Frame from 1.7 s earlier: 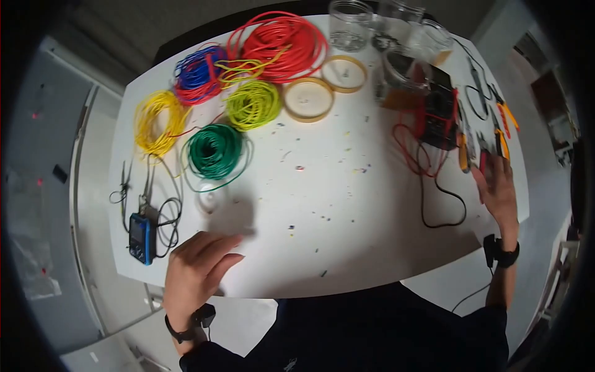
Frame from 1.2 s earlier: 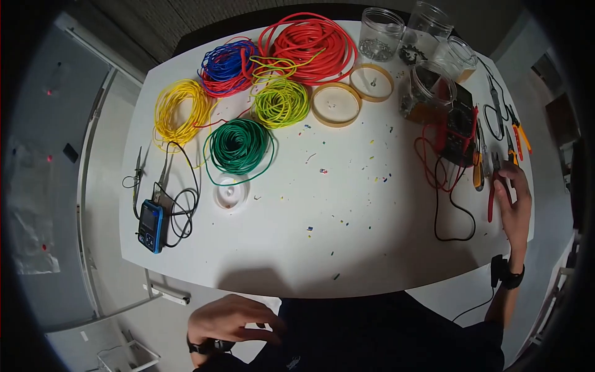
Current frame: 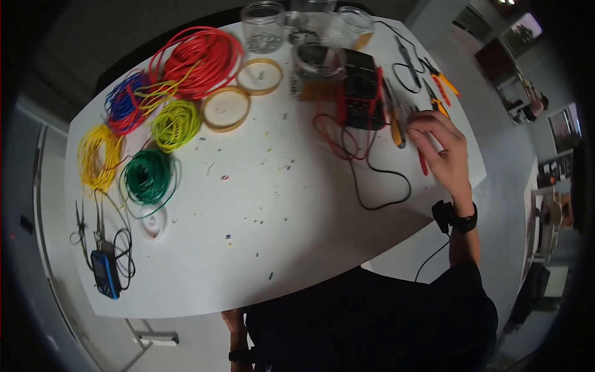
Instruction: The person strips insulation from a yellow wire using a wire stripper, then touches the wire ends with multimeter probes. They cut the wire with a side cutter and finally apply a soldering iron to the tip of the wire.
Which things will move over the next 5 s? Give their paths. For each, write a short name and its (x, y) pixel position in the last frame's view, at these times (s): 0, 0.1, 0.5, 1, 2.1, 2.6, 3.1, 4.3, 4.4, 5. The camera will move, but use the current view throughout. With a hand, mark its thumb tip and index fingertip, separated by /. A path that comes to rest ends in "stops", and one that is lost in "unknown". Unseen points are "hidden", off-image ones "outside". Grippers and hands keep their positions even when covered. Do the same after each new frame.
left hand: (233, 297)/(238, 299) (233, 297)/(237, 300) (239, 306)/(240, 297) (250, 320)/(247, 302) (239, 312)/(240, 301) (245, 306)/(244, 295) (236, 310)/(239, 302) (247, 309)/(244, 294) (250, 309)/(242, 291) (242, 300)/(239, 297)
right hand: (414, 134)/(414, 128) (418, 135)/(420, 129) (451, 139)/(452, 131) (457, 148)/(456, 141) (453, 140)/(449, 135) (439, 135)/(435, 130) (440, 132)/(436, 128) (445, 126)/(441, 127) (446, 123)/(442, 125) (452, 119)/(447, 121)

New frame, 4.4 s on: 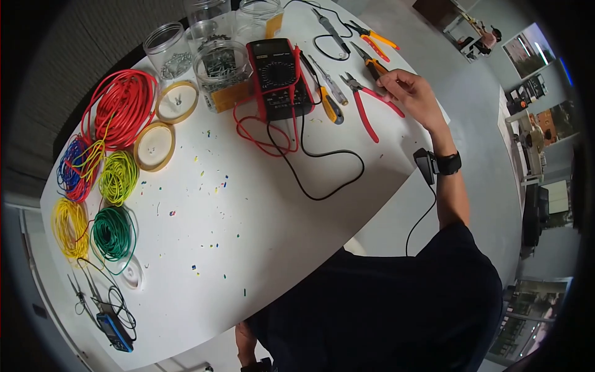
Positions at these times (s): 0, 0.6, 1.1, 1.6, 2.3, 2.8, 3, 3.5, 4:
yellow and red wire stripper: (371, 38) (371, 38) (371, 38) (374, 44) (413, 37) (266, 99) (160, 151) (133, 160) (138, 158)
yellow-green wire: (91, 158) (91, 158) (91, 158) (91, 158) (94, 153) (121, 144) (118, 147) (120, 144) (131, 145)
left hand: (255, 321)/(241, 306) (244, 314)/(242, 312) (245, 322)/(238, 320) (247, 348)/(244, 339) (86, 152)/(74, 131) (119, 156)/(124, 145) (111, 162)/(122, 145) (106, 166)/(120, 154) (117, 166)/(128, 157)
right hand: (384, 81)/(380, 84) (390, 75)/(386, 79) (387, 43)/(390, 42) (379, 44)/(374, 41) (414, 39)/(409, 39) (310, 121)/(283, 87) (198, 190)/(189, 138) (156, 187)/(152, 143) (162, 181)/(167, 160)

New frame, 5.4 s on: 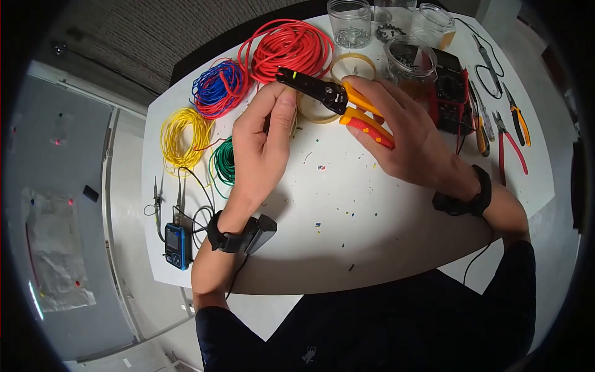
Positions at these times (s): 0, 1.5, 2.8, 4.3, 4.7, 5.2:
yellow and red wire stripper: (339, 102) (342, 105) (530, 116) (526, 129) stops
yellow-green wire: (292, 91) (289, 96) (266, 100) (256, 101) (264, 103) (274, 100)
gray soldering iron: (487, 61) (487, 61) (487, 61) (487, 61) (497, 64) (544, 68)
left hand: (292, 97)/(300, 98) (293, 99)/(300, 93) (291, 101)/(300, 102) (289, 109)/(287, 92) (292, 110)/(290, 95) (287, 106)/(288, 94)
right hand: (357, 131)/(354, 82) (366, 136)/(360, 92) (526, 121)/(537, 112) (503, 81)/(492, 65) (499, 73)/(491, 61) (535, 75)/(543, 71)

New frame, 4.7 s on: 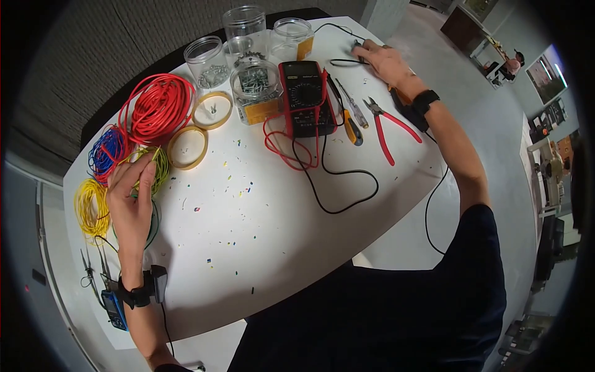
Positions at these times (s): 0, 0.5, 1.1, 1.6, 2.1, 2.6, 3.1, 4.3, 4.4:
yellow-green wire: (149, 160) (149, 157) (151, 158) (150, 160) (156, 157) (158, 157) stops
gray soldering iron: (364, 52) (392, 31) (434, 70) (254, 122) (216, 144) (199, 152) (201, 157) stops
left hand: (152, 168)/(149, 155) (150, 165)/(151, 153) (152, 166)/(154, 155) (153, 168)/(157, 156) (155, 165)/(161, 156) (157, 167)/(162, 160) stops
right hand: (368, 60)/(356, 52) (380, 43)/(391, 34) (410, 40)/(438, 66) (287, 124)/(256, 113) (219, 156)/(210, 141) (191, 161)/(190, 136) (201, 166)/(185, 143) (203, 171)/(178, 153) (202, 171)/(178, 154)

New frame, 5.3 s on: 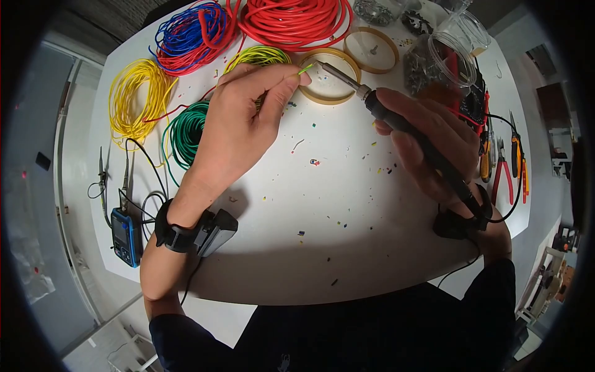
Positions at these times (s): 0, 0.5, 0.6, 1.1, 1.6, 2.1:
gray soldering iron: (400, 123) (399, 121) (398, 124) (400, 123) (400, 121) (413, 124)

